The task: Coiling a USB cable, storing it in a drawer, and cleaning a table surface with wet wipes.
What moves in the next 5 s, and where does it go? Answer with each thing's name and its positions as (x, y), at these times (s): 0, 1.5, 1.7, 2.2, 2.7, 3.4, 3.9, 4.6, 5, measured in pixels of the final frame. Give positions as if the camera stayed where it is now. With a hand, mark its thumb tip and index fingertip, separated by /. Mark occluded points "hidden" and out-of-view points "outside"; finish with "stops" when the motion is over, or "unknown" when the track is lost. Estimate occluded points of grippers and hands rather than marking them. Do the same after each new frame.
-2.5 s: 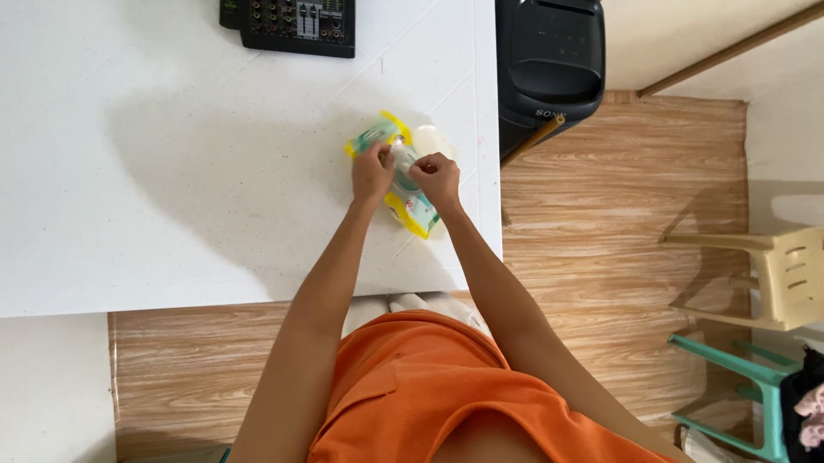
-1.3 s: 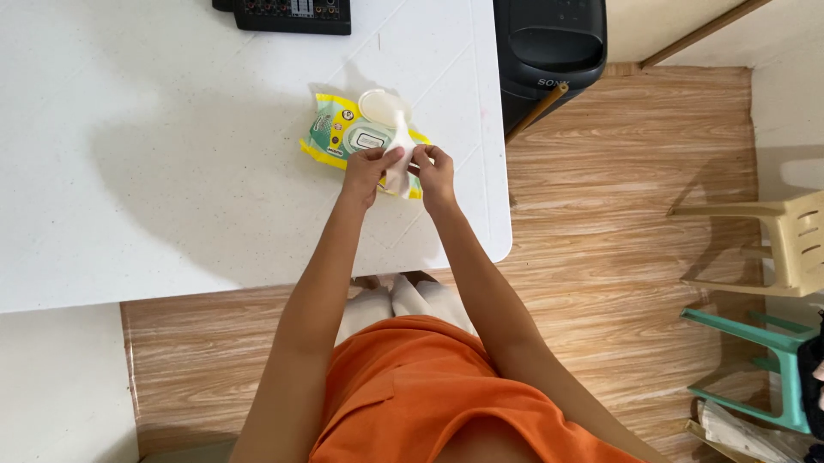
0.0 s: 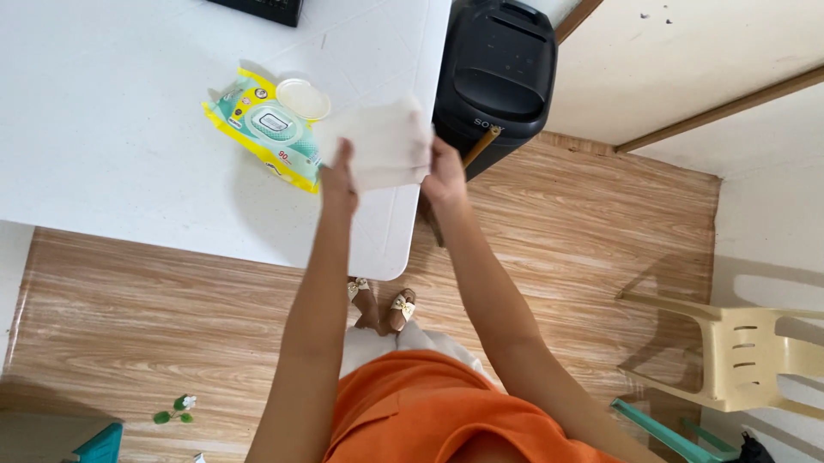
white wet wipe: (376, 145) (388, 112) (399, 97) (410, 44) outside outside outside outside outside
left hand: (344, 141)/(347, 137) (355, 119)/(333, 90) (356, 124)/(334, 95) (335, 95)/(311, 68) (315, 44)/(285, 20) (304, 39)/(273, 20) (299, 38)/(267, 22) (311, 19)/(279, 2) (309, 11)/outside
right hand: (427, 134)/(411, 126) (380, 125)/(373, 101) (382, 115)/(386, 87) (388, 53)/(406, 28) outside outside outside outside outside

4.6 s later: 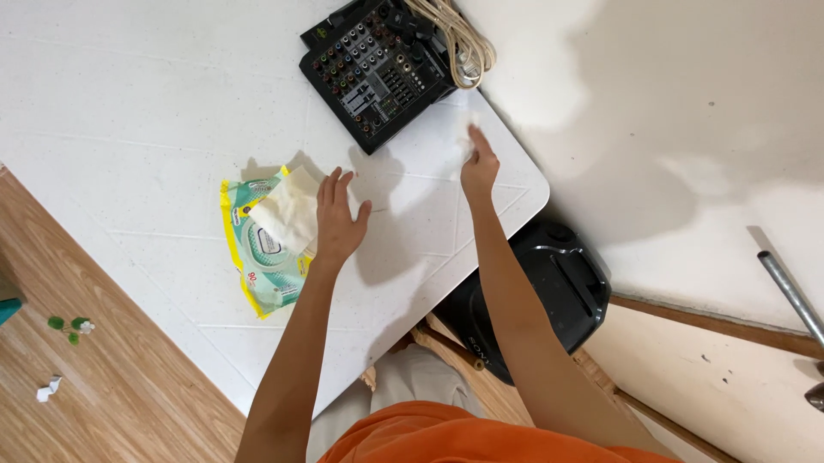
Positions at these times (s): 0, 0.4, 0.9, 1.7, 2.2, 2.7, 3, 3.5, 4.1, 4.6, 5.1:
white wet wipe: (463, 141) (460, 121) (460, 161) (473, 112) (426, 149) (411, 147) (397, 191) (494, 181) (402, 180) (527, 177) (409, 213)
left hand: (367, 205)/(349, 174) (374, 194)/(357, 163) (380, 185)/(365, 153) (359, 189)/(344, 159) (355, 186)/(339, 156) (357, 191)/(339, 161) (368, 203)/(353, 173) (386, 209)/(379, 186) (386, 209)/(380, 182) (383, 211)/(377, 186) (351, 221)/(340, 198)
right hand: (478, 157)/(471, 125) (437, 124)/(456, 99) (434, 193)/(449, 154) (453, 125)/(474, 100) (438, 171)/(426, 154) (396, 159)/(376, 141) (421, 205)/(399, 190) (470, 189)/(490, 163) (392, 201)/(396, 168) (524, 201)/(525, 166) (399, 221)/(395, 191)

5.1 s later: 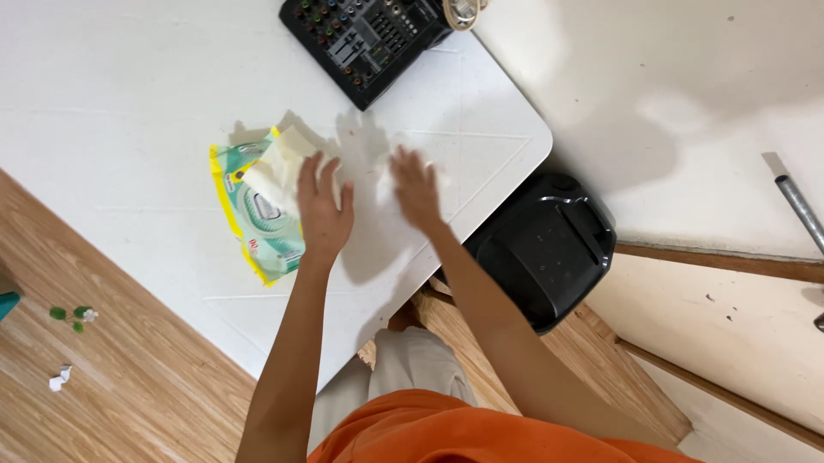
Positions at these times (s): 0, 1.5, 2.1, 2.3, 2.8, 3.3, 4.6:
yellow and green wet wipes pack: (261, 208) (356, 157) (477, 141) (479, 139) (488, 130) stops
white wet wipe: (409, 176) (439, 193) (445, 217) (448, 203) (404, 135) (309, 167) (430, 235)
folded off-white wet wipe: (281, 170) (359, 119) (489, 104) (495, 101) (485, 94) stops
left hand: (348, 185)/(335, 161) (357, 153)/(323, 133) (486, 127)/(445, 121) (489, 126)/(444, 122) (272, 199)/(273, 193) (208, 236)/(221, 229) (218, 305)/(229, 298)
right hand: (400, 186)/(393, 154) (448, 208)/(449, 192) (414, 228)/(425, 200) (423, 219)/(432, 193) (389, 154)/(404, 124) (342, 211)/(308, 185) (427, 268)/(428, 234)

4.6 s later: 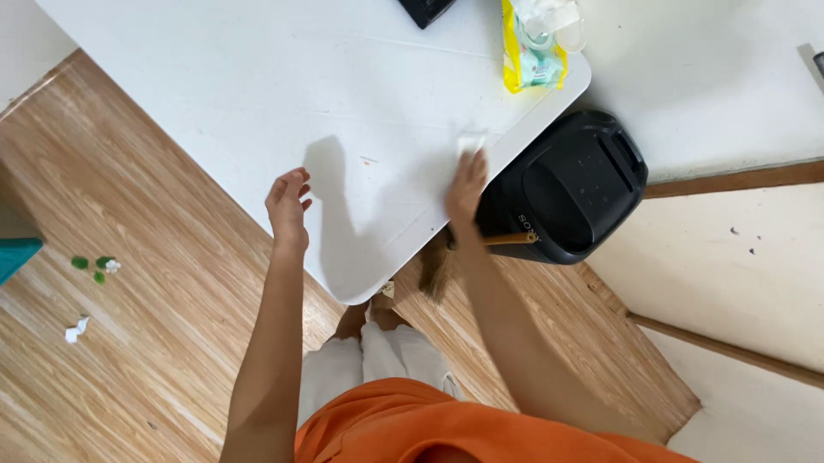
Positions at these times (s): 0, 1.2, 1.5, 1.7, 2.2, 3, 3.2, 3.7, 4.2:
white wet wipe: (471, 148) (338, 205) (372, 213) (381, 183) (263, 153) (221, 140) (254, 138) (334, 216) (270, 168)
left hand: (300, 175)/(307, 173) (210, 198)/(223, 197) (219, 194)/(232, 195) (207, 194)/(219, 192) (159, 181)/(172, 179) (118, 188)/(137, 186) (114, 186)/(136, 187) (110, 188)/(134, 186) (99, 185)/(120, 185)
right hand: (465, 181)/(469, 147) (319, 242)/(340, 208) (345, 223)/(370, 215) (365, 204)/(382, 190) (297, 188)/(271, 159) (243, 187)/(226, 151) (263, 180)/(257, 145) (313, 233)/(333, 214) (268, 208)/(266, 172)

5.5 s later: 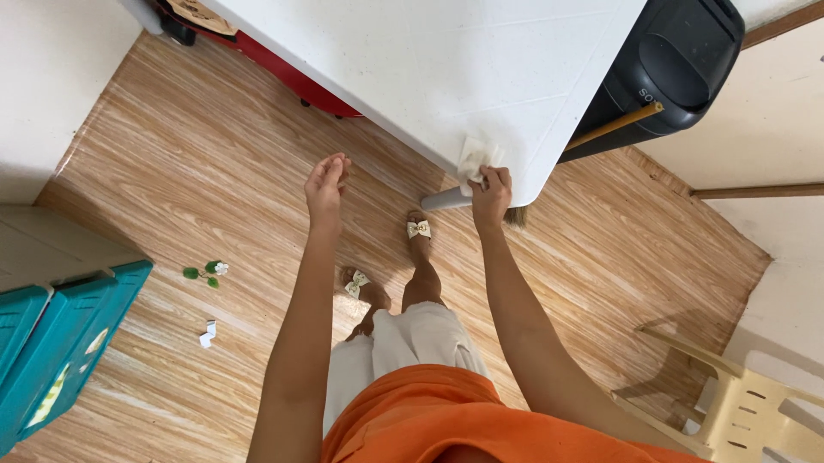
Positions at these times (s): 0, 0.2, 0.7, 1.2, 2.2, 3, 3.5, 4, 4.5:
white wet wipe: (478, 159) (454, 147) (471, 114) (455, 146) (264, 12) (446, 28) outside (309, 14) outside
left hand: (337, 160)/(342, 158) (333, 159)/(338, 155) (318, 155)/(325, 153) (303, 128)/(313, 127) outside outside outside outside outside
right hand: (472, 181)/(478, 167) (442, 165)/(454, 156) (464, 134)/(476, 133) (432, 159)/(451, 142) (273, 50)/(261, 9) (412, 47)/(445, 15) outside (271, 24)/(298, 8) (273, 5)/outside

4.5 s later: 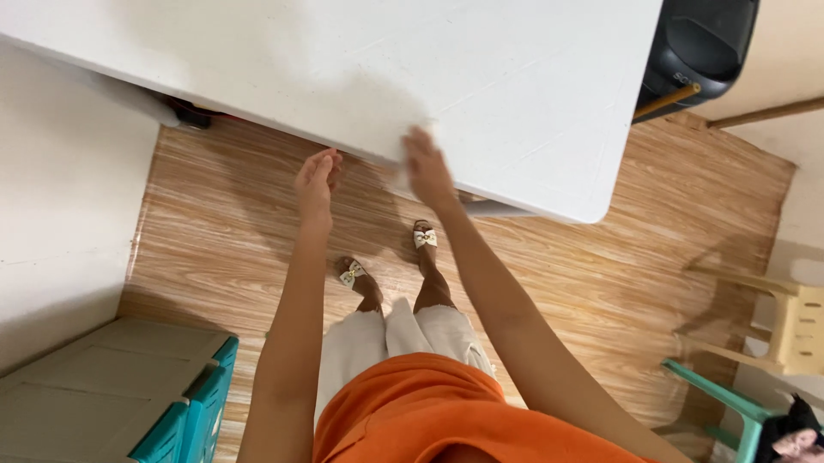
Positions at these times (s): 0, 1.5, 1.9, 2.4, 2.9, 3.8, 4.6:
white wet wipe: (422, 136) (503, 122) (494, 153) (586, 108) outside (522, 45) outside
left hand: (328, 156)/(334, 152) (364, 127)/(372, 123) (420, 130)/(426, 127) (448, 94)/(452, 93) (445, 78)/(449, 79) (428, 67)/(432, 69) (343, 26)/(350, 29)
right hand: (407, 156)/(406, 133) (478, 125)/(496, 109) (465, 169)/(492, 146) (562, 108)/(591, 98) outside (514, 71)/(522, 52) (429, 0)/outside

